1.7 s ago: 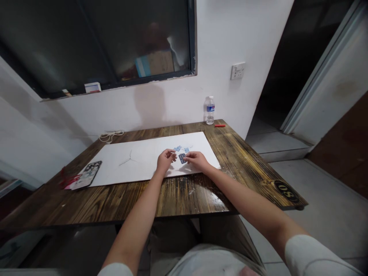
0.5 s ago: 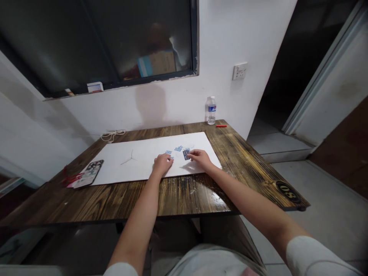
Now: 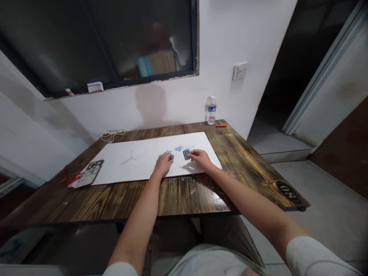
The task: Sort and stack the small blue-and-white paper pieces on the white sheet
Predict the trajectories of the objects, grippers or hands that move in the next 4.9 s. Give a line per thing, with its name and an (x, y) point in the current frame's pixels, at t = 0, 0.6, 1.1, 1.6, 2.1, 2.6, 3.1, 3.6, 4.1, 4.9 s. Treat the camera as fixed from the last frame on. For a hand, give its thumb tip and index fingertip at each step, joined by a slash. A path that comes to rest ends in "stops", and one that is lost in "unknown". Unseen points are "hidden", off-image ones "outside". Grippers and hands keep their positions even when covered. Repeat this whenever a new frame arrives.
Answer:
small blue-and-white paper piece: (171, 158) (172, 160) (172, 160) (173, 161) (181, 158) hidden hidden hidden hidden hidden
left hand: (172, 161)/(174, 158) (173, 162)/(174, 157) (174, 161)/(174, 159) (175, 158)/(176, 156) (182, 158)/(178, 154) (184, 160)/(180, 156) (166, 150)/(166, 151) (170, 157)/(168, 151) (173, 158)/(174, 156) (172, 159)/(168, 158)

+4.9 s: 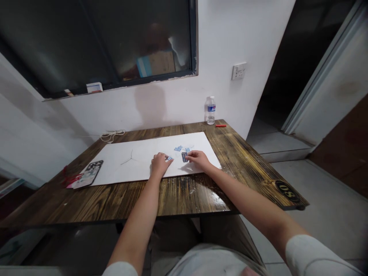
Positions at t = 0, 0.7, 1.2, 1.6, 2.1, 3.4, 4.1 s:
small blue-and-white paper piece: (169, 158) (183, 163) (183, 163) hidden hidden hidden hidden
left hand: (172, 159)/(168, 158) (183, 163)/(182, 162) (183, 160)/(181, 161) (182, 157)/(179, 159) (168, 155)/(169, 150) (182, 160)/(183, 156) (180, 156)/(179, 153)

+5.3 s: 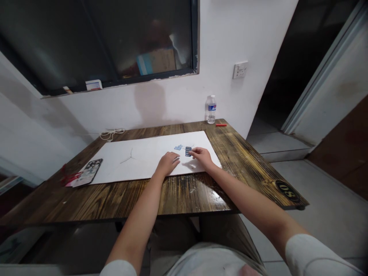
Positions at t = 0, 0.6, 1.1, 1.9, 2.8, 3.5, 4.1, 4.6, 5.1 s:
stack of blue-and-white paper pieces: (188, 151) (188, 152) (185, 155) (183, 160) (186, 154) (187, 154) (186, 154) (187, 154) (183, 160)
small blue-and-white paper piece: (177, 159) (176, 160) (182, 161) (182, 163) (180, 166) (180, 166) (181, 166) (183, 162) (184, 164)
left hand: (179, 161)/(181, 158) (177, 159)/(180, 157) (182, 156)/(181, 153) (181, 156)/(179, 154) (184, 170)/(184, 165) (184, 170)/(183, 166) (183, 169)/(181, 166) (181, 161)/(183, 160) (180, 158)/(181, 154)
right hand: (188, 152)/(190, 153) (188, 152)/(190, 154) (186, 156)/(187, 157) (183, 161)/(184, 161) (187, 154)/(189, 155) (187, 154)/(189, 155) (187, 154)/(189, 155) (187, 155)/(188, 156) (185, 161)/(185, 161)

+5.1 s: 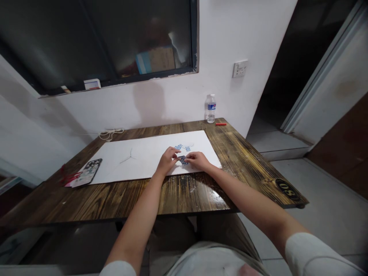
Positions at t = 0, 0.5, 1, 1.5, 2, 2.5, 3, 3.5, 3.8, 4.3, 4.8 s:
stack of blue-and-white paper pieces: (183, 159) (183, 161) (183, 156) (170, 151) (168, 151) (168, 151) (169, 151) (169, 151) (171, 152) (180, 157) (181, 155)
small blue-and-white paper piece: (188, 149) (188, 149) (188, 149) (188, 149) (188, 153) (188, 157) (188, 158) (189, 160) (190, 158) (185, 150) (182, 153)
left hand: (179, 158)/(181, 153) (182, 159)/(183, 154) (184, 157)/(181, 156) (172, 149)/(169, 150) (169, 148)/(166, 150) (169, 148)/(166, 150) (170, 149)/(167, 150) (170, 149)/(167, 150) (173, 150)/(170, 151) (183, 155)/(178, 156) (181, 154)/(178, 154)
right hand: (184, 160)/(185, 161) (183, 163)/(184, 163) (184, 157)/(184, 157) (189, 155)/(188, 151) (190, 158)/(186, 154) (190, 157)/(186, 153) (190, 160)/(187, 157) (192, 162)/(188, 159) (192, 159)/(190, 160) (189, 153)/(185, 154) (186, 156)/(182, 157)

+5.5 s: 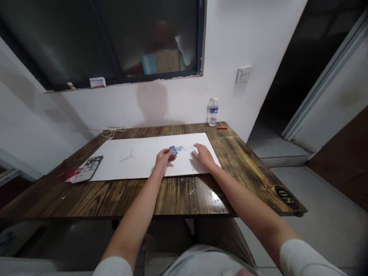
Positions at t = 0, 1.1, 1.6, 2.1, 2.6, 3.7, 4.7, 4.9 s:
small white-backed paper piece: hidden (192, 150) (191, 149) (193, 148) (177, 149) hidden hidden hidden
right hand: (193, 152)/(193, 146) (193, 151)/(192, 148) (193, 151)/(190, 149) (194, 151)/(192, 152) (176, 150)/(176, 151) (186, 142)/(187, 145) (192, 152)/(189, 148) (193, 152)/(189, 149)

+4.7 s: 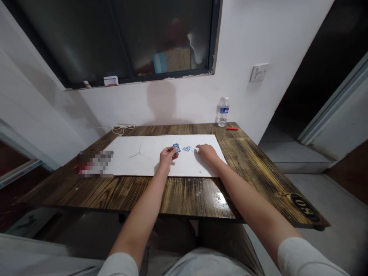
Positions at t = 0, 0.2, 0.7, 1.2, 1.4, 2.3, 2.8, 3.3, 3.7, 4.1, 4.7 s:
small white-backed paper piece: hidden (197, 149) (201, 148) (183, 150) (181, 151) hidden hidden hidden hidden hidden hidden
right hand: (199, 152)/(196, 147) (200, 151)/(197, 148) (202, 150)/(200, 150) (184, 149)/(183, 151) (183, 152)/(182, 150) (196, 142)/(194, 144) (194, 155)/(192, 150) (195, 153)/(191, 151) (194, 154)/(191, 154) (193, 154)/(192, 155) (187, 149)/(188, 150)

